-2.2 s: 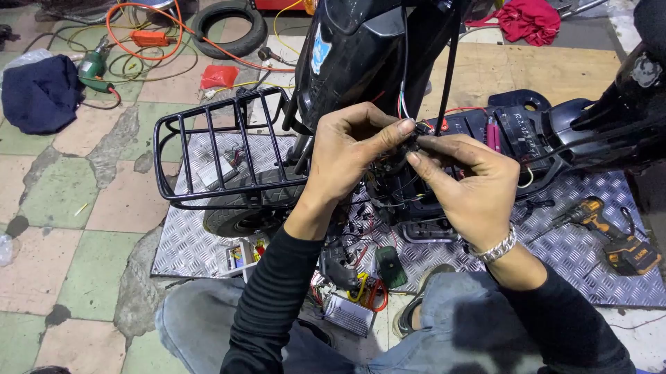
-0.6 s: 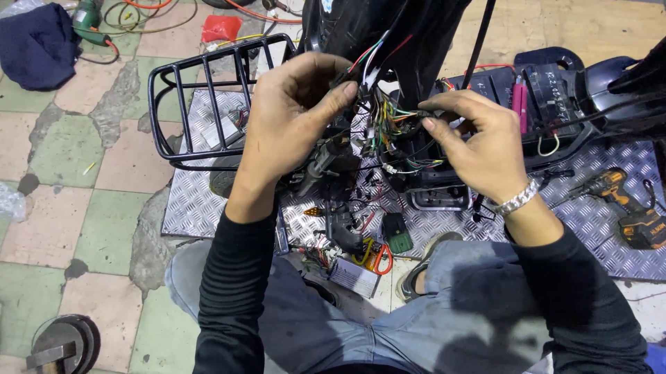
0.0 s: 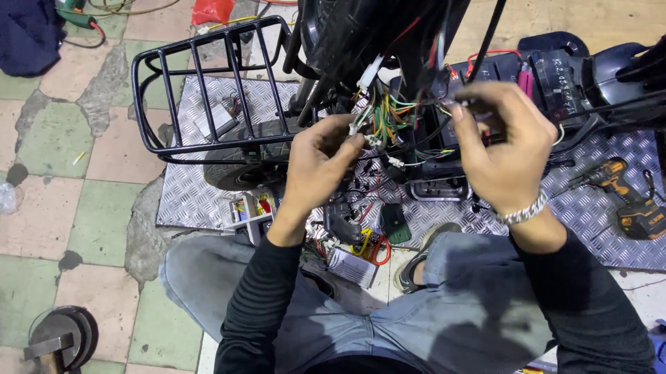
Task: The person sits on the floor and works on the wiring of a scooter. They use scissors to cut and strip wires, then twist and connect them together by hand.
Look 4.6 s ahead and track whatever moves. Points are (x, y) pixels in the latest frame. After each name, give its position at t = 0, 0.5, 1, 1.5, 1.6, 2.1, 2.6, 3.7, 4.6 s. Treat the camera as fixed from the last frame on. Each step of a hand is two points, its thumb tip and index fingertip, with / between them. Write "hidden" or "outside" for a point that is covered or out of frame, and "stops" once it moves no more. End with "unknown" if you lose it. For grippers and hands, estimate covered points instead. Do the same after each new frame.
left hand: (360, 141)/(360, 122) (357, 145)/(363, 126) (363, 152)/(367, 137) (374, 155)/(371, 135) (374, 156)/(375, 136) (371, 139)/(379, 124) (366, 136)/(381, 127) (350, 142)/(359, 138) (383, 139)/(380, 133)
right hand: (459, 105)/(461, 92) (390, 154)/(385, 141) (376, 134)/(375, 124) (378, 152)/(380, 140) (383, 152)/(383, 142) (394, 150)/(385, 141) (377, 158)/(378, 147) (390, 161)/(381, 157) (392, 137)/(386, 133)

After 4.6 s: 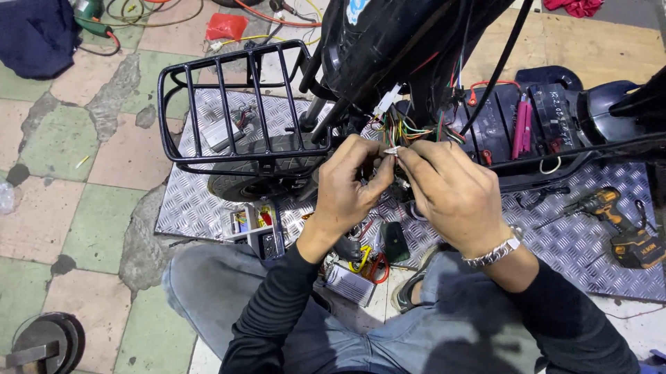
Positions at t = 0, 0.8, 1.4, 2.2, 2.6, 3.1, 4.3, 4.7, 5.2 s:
multicolored wire bundle with connectors: (399, 130) (392, 121) (405, 120) (403, 121) (405, 124) (399, 130) (402, 133) (408, 134) (415, 138)
left hand: (393, 155)/(390, 149) (387, 143)/(387, 133) (393, 134)/(395, 121) (398, 133)/(398, 122) (403, 140)/(398, 137) (395, 168)/(390, 164) (389, 190)/(374, 188) (396, 156)/(386, 149) (409, 113)/(407, 98)
right hand: (403, 153)/(397, 150) (401, 131)/(401, 130) (420, 133)/(418, 133) (410, 127)/(409, 130) (416, 128)/(412, 129) (407, 161)/(408, 146) (416, 171)/(416, 158) (451, 129)/(467, 118) (442, 107)/(448, 88)

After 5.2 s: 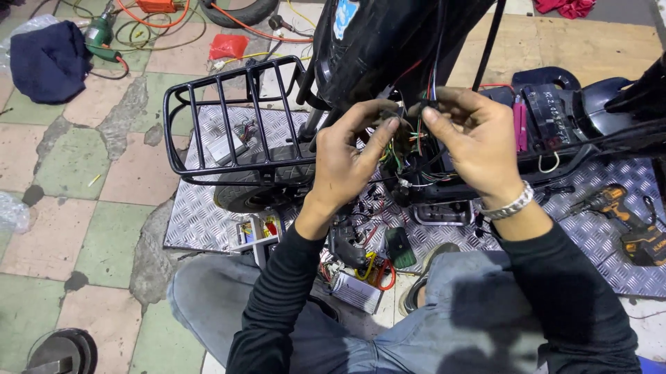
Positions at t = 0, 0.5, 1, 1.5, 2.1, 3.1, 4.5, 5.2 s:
black sheathed cable with colored wire ends: (433, 79) (440, 87) (437, 89) (435, 89) (442, 80) (442, 80) hidden (437, 92)
multicolored wire bundle with connectors: (402, 143) (411, 147) (417, 150) (415, 154) (420, 139) (412, 137) hidden (424, 150)
left hand: (394, 121)/(391, 106) (407, 136)/(411, 107) (411, 135)/(415, 109) (426, 116)/(427, 114) (412, 137)/(413, 92) (415, 167)/(422, 155) (416, 181)/(422, 157) (430, 113)/(427, 104)
right hand: (429, 113)/(434, 94) (435, 127)/(432, 104) (435, 131)/(438, 105) (424, 137)/(432, 117) (420, 162)/(416, 151) (429, 179)/(431, 178) unknown

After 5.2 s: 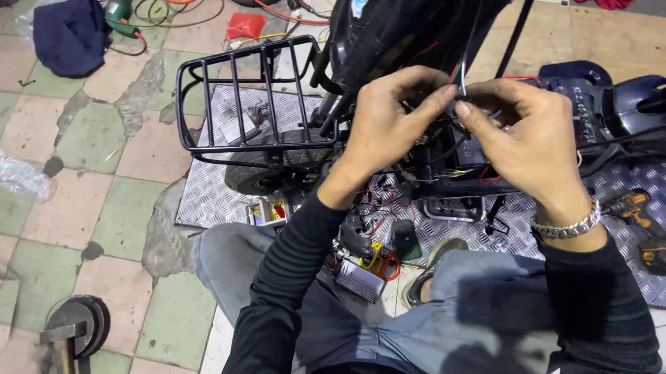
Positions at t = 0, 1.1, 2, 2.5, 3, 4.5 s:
scissors with yellow and red handles: (381, 261) (381, 261) (381, 261) (381, 261) (381, 261) (402, 240)
black sheathed cable with colored wire ends: (461, 71) (459, 68) (435, 74) (439, 72) hidden hidden
left hand: (452, 94)/(450, 84) (432, 92)/(433, 114) (417, 110)/(416, 125) (415, 99)/(418, 103) (411, 133)/(399, 130) (337, 171)/(339, 164)
right hand: (465, 111)/(465, 93) (480, 45)/(472, 46) (466, 68)/(484, 31) unknown

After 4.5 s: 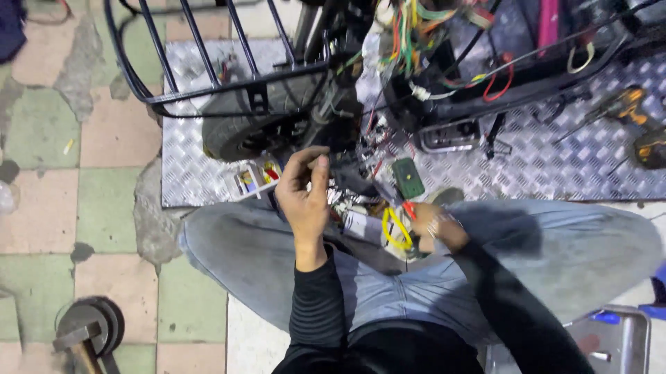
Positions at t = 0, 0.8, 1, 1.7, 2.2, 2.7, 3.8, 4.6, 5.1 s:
scissors with yellow and red handles: (396, 213) (531, 174) (530, 130) (532, 102) (557, 117) (493, 156) (496, 146) (466, 109) (466, 110)
black sheathed cable with colored wire ends: hidden outside outside (554, 3) (463, 24) (443, 17) (436, 20) (418, 17) (420, 20)
left hand: (324, 159)/(325, 151) (507, 31)/outside (525, 38)/outside (529, 46)/(545, 20) (441, 100)/(454, 55) (407, 99)/(396, 62) (414, 88)/(405, 73) (374, 89)/(361, 34) (377, 94)/(357, 41)
right hand: (412, 222)/(418, 224) (492, 214)/(540, 155) (483, 160)/(558, 114) (508, 98)/(537, 84) (524, 142)/(515, 119) (488, 183)/(462, 167) (492, 173)/(471, 161) (455, 137)/(455, 127) (454, 140)/(456, 124)

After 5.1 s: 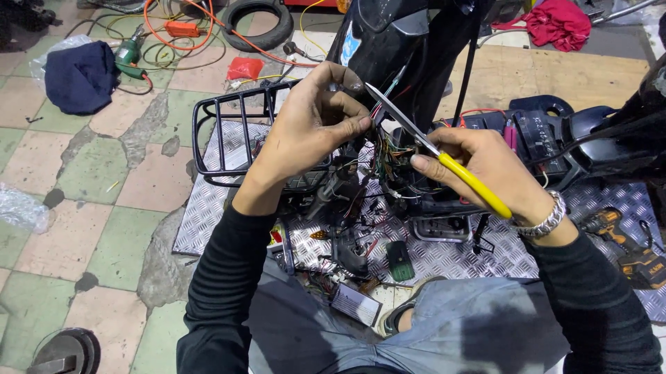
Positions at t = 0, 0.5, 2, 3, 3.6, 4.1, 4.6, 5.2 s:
scissors with yellow and red handles: (434, 151) (437, 150) (481, 115) (491, 87) (516, 117) (487, 81) (530, 74) (510, 79)
black sheathed cable with colored wire ends: (395, 81) (399, 82) (442, 82) (436, 55) (445, 82) (446, 71) stops
left hand: (366, 124)/(356, 89) (368, 118)/(357, 86) (437, 102)/(439, 98) (403, 7)/(383, 36) (431, 109)/(433, 99) (427, 113)/(432, 96) (409, 95)/(409, 86) (446, 89)/(441, 78)
right hand: (420, 165)/(425, 158) (421, 161)/(432, 156) (426, 134)/(451, 107) (452, 91)/(469, 80) (465, 111)/(511, 101) (441, 96)/(476, 70) (479, 91)/(515, 55) (464, 101)/(491, 71)

